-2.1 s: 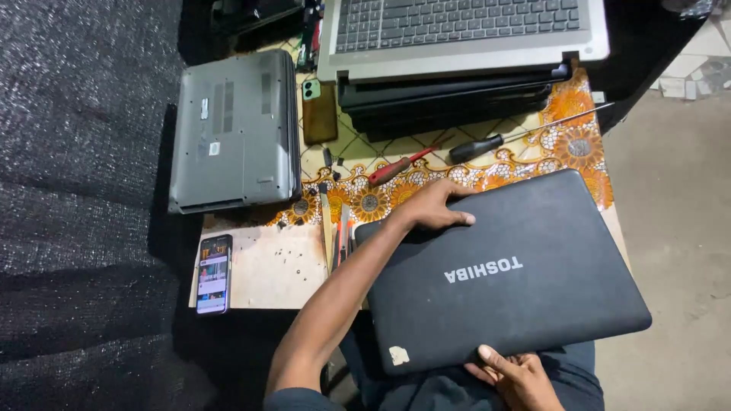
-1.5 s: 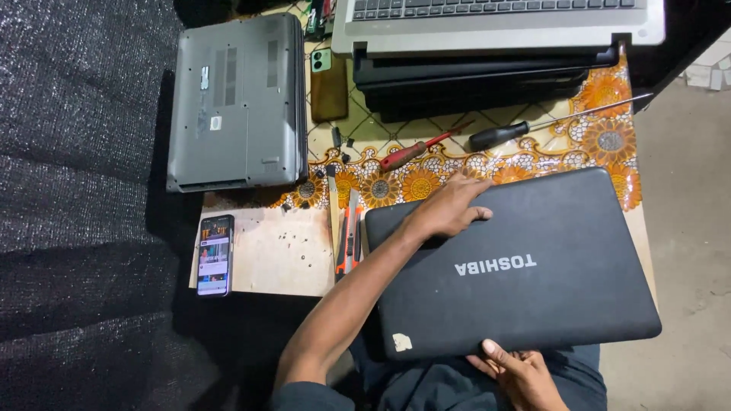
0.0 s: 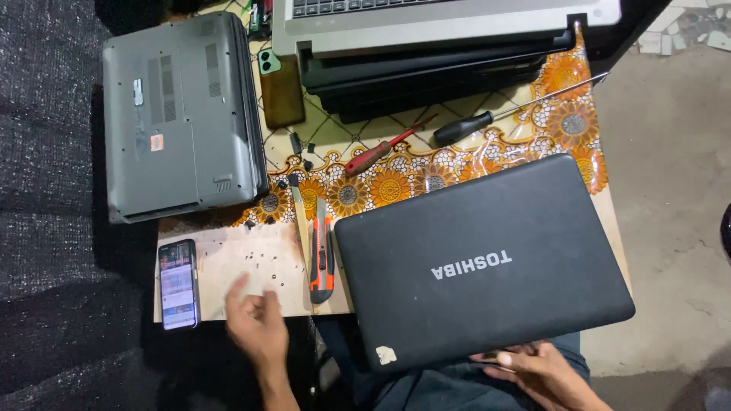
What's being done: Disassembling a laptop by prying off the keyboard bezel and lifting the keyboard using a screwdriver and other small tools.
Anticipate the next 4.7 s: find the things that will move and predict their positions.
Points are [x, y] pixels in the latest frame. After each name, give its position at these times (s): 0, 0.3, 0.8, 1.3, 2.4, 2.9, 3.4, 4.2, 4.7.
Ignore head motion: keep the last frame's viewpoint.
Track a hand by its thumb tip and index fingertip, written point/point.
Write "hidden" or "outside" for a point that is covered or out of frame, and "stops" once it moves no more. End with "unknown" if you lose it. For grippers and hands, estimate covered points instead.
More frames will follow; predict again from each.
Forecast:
black Toshiba laptop: [482, 263] [481, 266] [479, 264] [471, 257] [464, 257] [460, 256] [459, 256] [464, 254] [468, 249]
left hand: [268, 291]/[246, 275] [344, 348]/[337, 344] [380, 355]/[360, 332] [366, 339]/[348, 320] [391, 353]/[339, 306] [388, 353]/[332, 306] [387, 353]/[388, 303] [376, 349]/[421, 308] [343, 252]/[368, 231]
right hand: [499, 353]/[488, 335] [627, 349]/[629, 329] [617, 307]/[625, 288] [601, 314]/[614, 295] [594, 310]/[609, 304] [579, 317]/[605, 302] [576, 336]/[601, 315] [569, 323]/[594, 299] [567, 324]/[591, 294]

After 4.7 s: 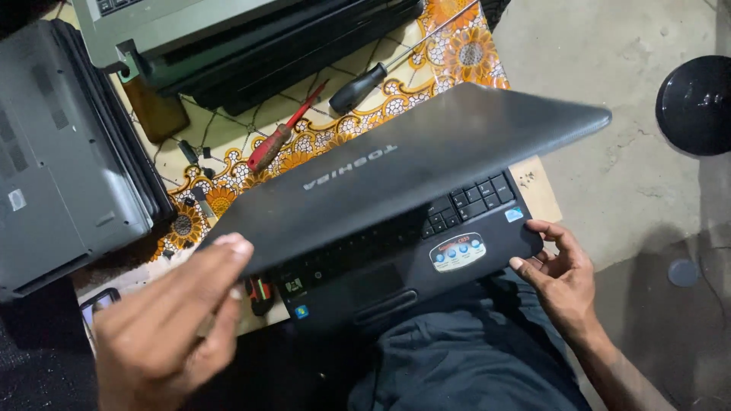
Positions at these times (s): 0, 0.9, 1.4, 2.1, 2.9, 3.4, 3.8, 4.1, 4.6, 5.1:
black Toshiba laptop: [400, 217] [370, 201] [376, 185] [381, 182] [372, 183] stops
left hand: [226, 281]/[244, 250] [144, 101]/[157, 65] [122, 133]/[73, 88] [156, 299]/[132, 289] [172, 300]/[156, 289] [172, 299]/[158, 288] [173, 299]/[155, 291] stops
right hand: [513, 263]/[530, 226] [516, 263]/[532, 225] [517, 261]/[534, 223] [520, 261]/[536, 221] [447, 203]/[461, 161] [427, 163]/[429, 123] [426, 157]/[435, 124] [424, 154]/[433, 133] [413, 177]/[415, 159] [347, 212]/[355, 187]

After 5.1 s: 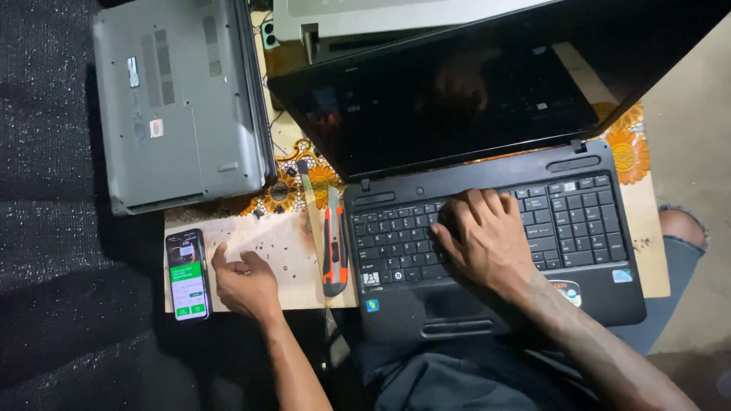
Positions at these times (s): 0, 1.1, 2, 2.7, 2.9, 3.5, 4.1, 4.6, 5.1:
left hand: [242, 258]/[225, 248] [243, 257]/[228, 247] [243, 258]/[226, 248] [242, 258]/[225, 248] [242, 259]/[224, 248] [242, 258]/[225, 248] [242, 259]/[223, 248] [283, 256]/[273, 243] [378, 239]/[369, 213]
right hand: [436, 229]/[449, 206] [424, 196]/[444, 193] [423, 211]/[438, 209] [423, 208]/[437, 204] [420, 200]/[435, 194] [443, 204]/[449, 199] [428, 194]/[446, 196] [447, 197]/[457, 197] [439, 184]/[452, 191]

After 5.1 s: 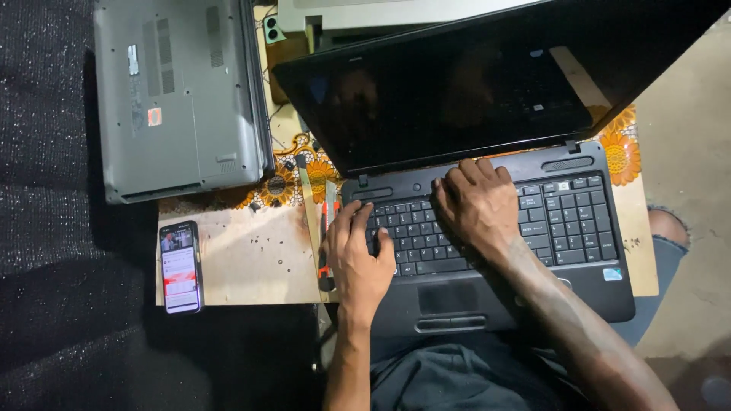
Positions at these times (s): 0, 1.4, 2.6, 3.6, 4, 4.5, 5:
orange and black utility knife: [328, 228] [328, 228] [329, 230] [531, 303] [494, 312] [518, 298] [625, 238]
left hand: [378, 232]/[370, 206] [310, 255]/[305, 241] [338, 250]/[318, 222] [510, 321]/[499, 291] [475, 284]/[491, 273] [482, 288]/[484, 277] [539, 216]/[538, 186]
right hand: [440, 180]/[452, 188] [440, 187]/[455, 195] [545, 281]/[546, 284] [538, 297]/[525, 270] [499, 316]/[491, 281] [525, 311]/[515, 285] [605, 214]/[605, 185]

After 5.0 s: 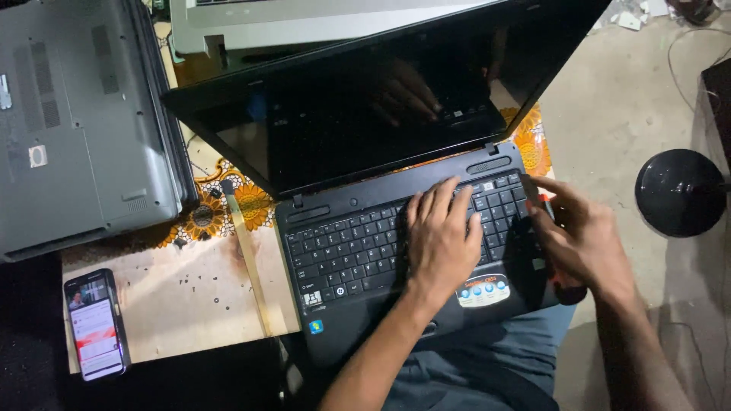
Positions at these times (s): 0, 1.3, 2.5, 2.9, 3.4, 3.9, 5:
orange and black utility knife: [551, 228] [543, 208] [545, 178] [557, 169] [595, 150] [612, 122] [548, 157]
left hand: [476, 216]/[471, 188] [481, 203]/[473, 176] [507, 192]/[504, 167] [507, 190]/[496, 175] stops
right hand: [531, 208]/[528, 181] [528, 191]/[516, 169] [550, 185]/[531, 168] [555, 181]/[529, 163] [558, 173]/[526, 155] [560, 172]/[515, 156] [541, 155]/[524, 157]

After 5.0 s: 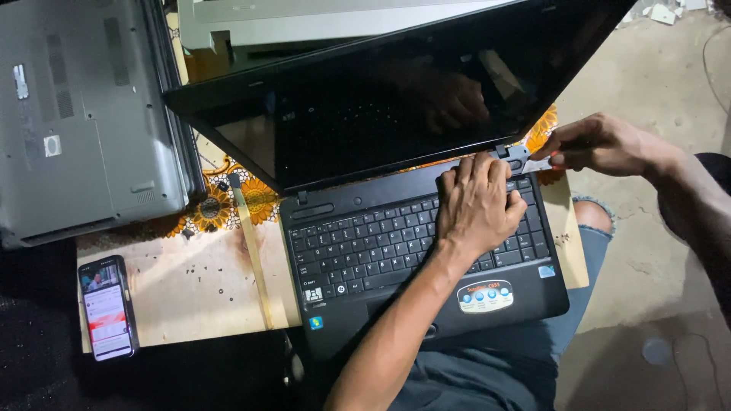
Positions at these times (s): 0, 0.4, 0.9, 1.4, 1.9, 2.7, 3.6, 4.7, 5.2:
orange and black utility knife: [562, 161] [561, 162] [559, 163] [558, 163] [560, 169] [559, 172] [561, 169] [579, 244] [509, 257]
left hand: [515, 194]/[501, 180] [513, 195]/[517, 172] [520, 189]/[510, 181] [524, 188]/[511, 177] [527, 186]/[509, 163] [522, 180]/[515, 181] [529, 177]/[510, 171] [494, 188]/[490, 168] [491, 189]/[473, 184]
right hand: [555, 159]/[537, 160] [553, 158]/[534, 161] [554, 162]/[536, 161] [555, 161]/[535, 160] [556, 160]/[538, 166] [555, 165]/[540, 162] [555, 166]/[541, 164] [584, 241]/[574, 220] [509, 254]/[499, 244]

